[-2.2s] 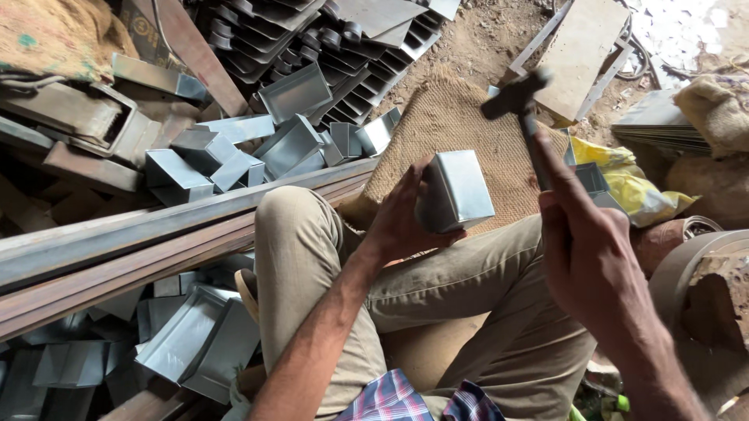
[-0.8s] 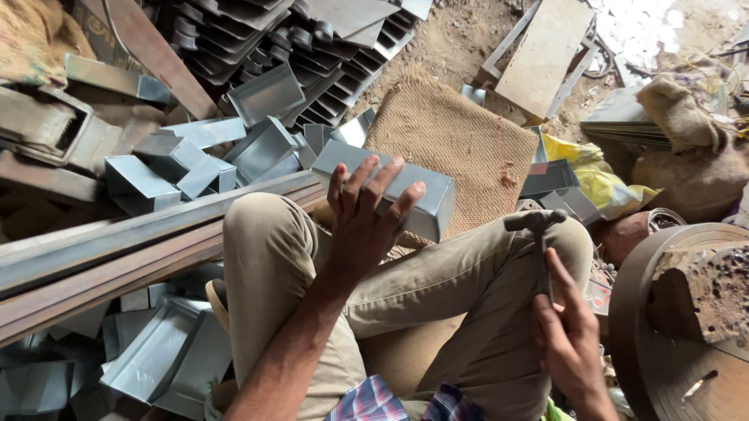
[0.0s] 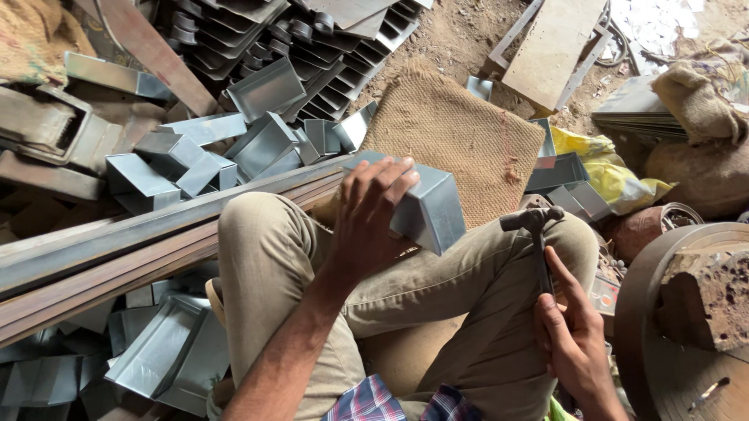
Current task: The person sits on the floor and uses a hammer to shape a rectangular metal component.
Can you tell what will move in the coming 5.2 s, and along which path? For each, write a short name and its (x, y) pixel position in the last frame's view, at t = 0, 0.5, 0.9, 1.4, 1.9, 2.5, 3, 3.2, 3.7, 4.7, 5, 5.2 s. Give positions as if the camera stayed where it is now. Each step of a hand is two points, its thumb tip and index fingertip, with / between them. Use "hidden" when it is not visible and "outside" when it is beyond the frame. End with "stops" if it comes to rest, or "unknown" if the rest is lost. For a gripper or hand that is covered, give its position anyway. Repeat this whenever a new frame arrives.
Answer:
rectangular sheet-metal box: (415, 201) (407, 185) (416, 185) (417, 182) (415, 181) (419, 192) (393, 178) (388, 178) (385, 178) (384, 182) (369, 179) (367, 197)
ball-peen hammer: (540, 249) (512, 226) (493, 133) (454, 147) (449, 126) (540, 187) (538, 247) (535, 248) (533, 246) (526, 243) (529, 249) (528, 251)
left hand: (433, 224)/(415, 174) (425, 234)/(387, 147) (426, 236)/(391, 147) (426, 233)/(392, 145) (425, 233)/(393, 146) (426, 240)/(396, 154) (416, 202)/(425, 187) (422, 201)/(431, 189) (414, 198)/(424, 184) (411, 234)/(358, 155) (338, 172)/(356, 154) (356, 171)/(341, 165)
right hand: (542, 300)/(551, 253) (517, 279)/(524, 225) (490, 199)/(494, 139) (475, 206)/(468, 146) (479, 194)/(463, 135) (541, 245)/(571, 187) (533, 298)/(550, 253) (529, 298)/(547, 254) (527, 296)/(545, 252) (527, 298)/(540, 248) (530, 303)/(543, 253) (527, 304)/(539, 256)

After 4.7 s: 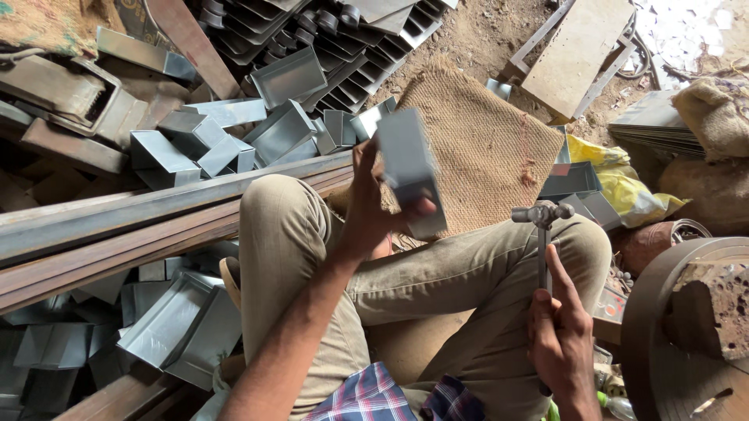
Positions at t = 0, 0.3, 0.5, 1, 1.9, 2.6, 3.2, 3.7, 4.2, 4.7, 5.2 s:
rectangular sheet-metal box: (410, 170) (393, 165) (387, 185) (393, 190) (422, 179) (433, 182) (434, 175) (430, 171) (430, 172) (443, 174) (446, 174)
ball-peen hammer: (543, 243) (545, 249) (544, 251) (544, 257) (504, 264) (623, 206) (553, 189) (509, 197) (511, 195) (655, 174) (593, 193)
left hand: (432, 222)/(386, 140) (365, 155)/(382, 141) (380, 158)/(364, 152) (384, 169)/(379, 163) (403, 150)/(409, 132) (399, 170)/(408, 149) (402, 170)/(402, 139) (414, 165)/(418, 146) (419, 163)/(415, 148) (408, 170)/(412, 146) (414, 170)/(416, 147)
right hand: (539, 297)/(556, 249) (541, 303)/(558, 255) (538, 303)/(554, 257) (540, 305)/(554, 257) (506, 324)/(524, 269) (598, 293)/(648, 234) (522, 258)/(561, 204) (494, 268)/(523, 208) (493, 263)/(527, 205) (591, 259)/(656, 203) (546, 264)/(590, 211)

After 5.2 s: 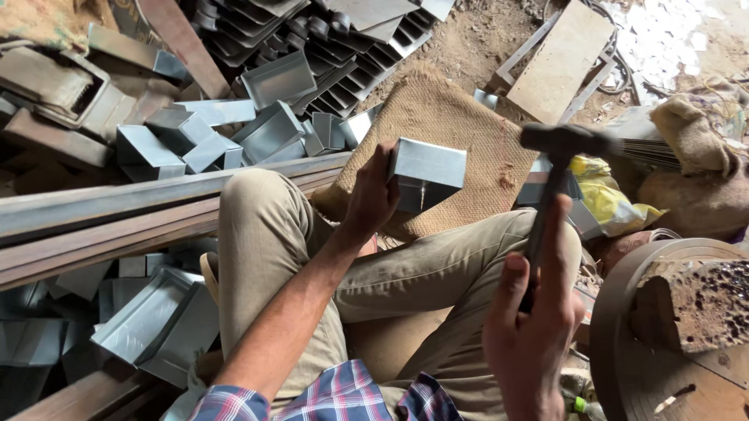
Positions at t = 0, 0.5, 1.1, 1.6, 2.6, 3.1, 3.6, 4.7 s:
rectangular sheet-metal box: (426, 174) (429, 172) (424, 177) (427, 176) (412, 203) (401, 176) (416, 176) (416, 174)
ball-peen hammer: (554, 185) (578, 215) (551, 229) (627, 274) (537, 265) (522, 257) (540, 166) (505, 213)
left hand: (395, 171)/(396, 148) (397, 169)/(398, 146) (395, 176)/(396, 153) (395, 174)/(396, 147) (391, 181)/(394, 179) (375, 168)/(371, 152) (382, 176)/(385, 147) (385, 167)/(390, 145)
right hand: (511, 255)/(552, 202) (517, 273)/(570, 233) (497, 287)/(541, 250) (547, 314)/(627, 290) (521, 310)/(552, 274) (513, 299)/(543, 259) (502, 239)/(538, 187) (489, 265)/(511, 216)

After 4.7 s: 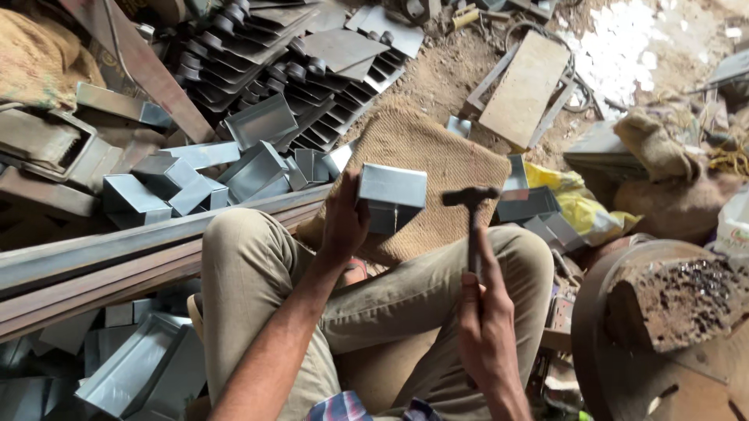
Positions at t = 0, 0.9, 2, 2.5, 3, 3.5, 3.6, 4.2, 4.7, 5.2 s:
rectangular sheet-metal box: (391, 198) (399, 194) (404, 212) (405, 217) (399, 228) (371, 179) (370, 178) (378, 177) (369, 174) (368, 179)
ball-peen hammer: (474, 228) (523, 276) (496, 245) (559, 238) (469, 263) (468, 265) (466, 265) (480, 226) (454, 245) (433, 226)
left hand: (361, 193)/(364, 172) (407, 234)/(415, 181) (415, 238)/(397, 199) (414, 241)/(388, 207) (411, 243)/(395, 213) (378, 175)/(359, 158) (380, 173)/(371, 166) (392, 201)/(383, 210) (397, 201)/(393, 196) (388, 196)/(382, 209)
right hand: (464, 279)/(480, 231) (514, 324)/(532, 282) (485, 294)/(514, 249) (519, 298)/(563, 259) (464, 309)/(480, 265) (464, 312)/(480, 269) (463, 311)/(477, 268) (465, 289)/(466, 256) (453, 293)/(467, 252) (430, 277)/(443, 229)

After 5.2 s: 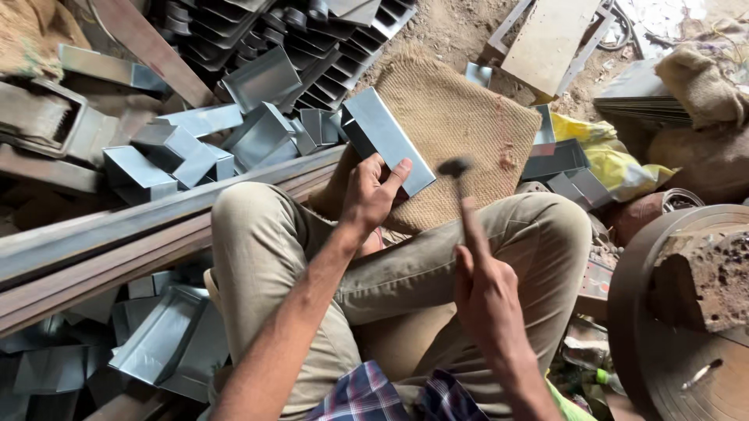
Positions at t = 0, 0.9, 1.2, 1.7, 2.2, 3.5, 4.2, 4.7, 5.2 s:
rectangular sheet-metal box: (386, 143) (385, 143) (385, 138) (398, 156) (416, 174) (400, 146) (400, 151) (391, 206) (397, 206)
ball-peen hammer: (460, 194) (446, 198) (527, 189) (533, 271) (521, 269) (481, 196) (459, 267) (504, 229) (440, 164)
left hand: (408, 161)/(402, 175) (404, 158)/(389, 184) (402, 159)/(386, 186) (379, 129)/(382, 130) (414, 190)/(420, 190) (421, 191)/(412, 189) (401, 177)/(398, 192) stops
right hand: (456, 248)/(472, 197) (440, 251)/(450, 200) (497, 251)/(538, 210) (518, 320)/(545, 276) (510, 320)/(535, 275) (482, 258)/(496, 201) (461, 318)/(472, 267) (503, 291)/(522, 240) (446, 220)/(447, 170)

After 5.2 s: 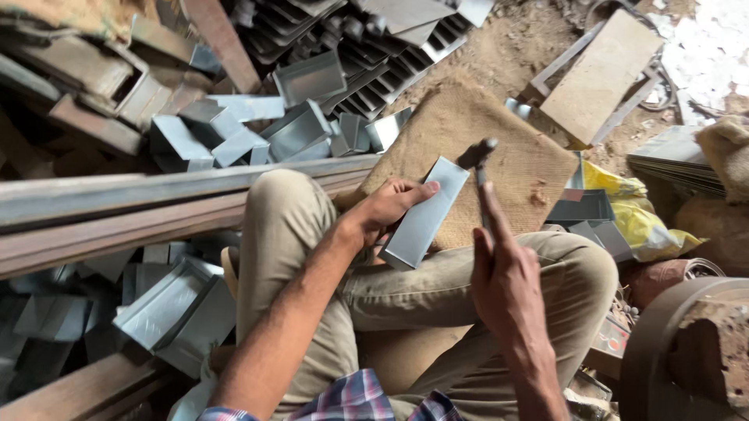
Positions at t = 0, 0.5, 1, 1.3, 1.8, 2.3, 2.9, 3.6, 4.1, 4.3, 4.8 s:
rectangular sheet-metal box: (425, 213) (428, 213) (452, 200) (447, 202) (437, 196) (424, 189) (412, 244) (407, 221) (409, 223) (411, 222) (402, 226)
ball-peen hammer: (481, 178) (507, 200) (487, 220) (485, 215) (492, 192) (527, 254) (527, 244) (435, 174) (476, 183) (523, 194) (526, 209)
left hand: (434, 185)/(429, 203) (429, 231)/(434, 213) (446, 207)/(431, 165) (427, 225)/(400, 218) (425, 219)/(421, 213) (442, 207)/(383, 139) (398, 201)/(419, 211) (411, 211)/(379, 198) (409, 208)/(392, 199) stops
right hand: (477, 233)/(486, 185) (501, 252)/(521, 202) (481, 272)/(496, 223) (485, 263)/(495, 215) (478, 260)/(502, 205) (514, 312)/(546, 262) (517, 300)/(541, 251) (435, 229)/(443, 174) (465, 234)/(491, 186) (496, 251)/(533, 209) (498, 273)/(533, 228)

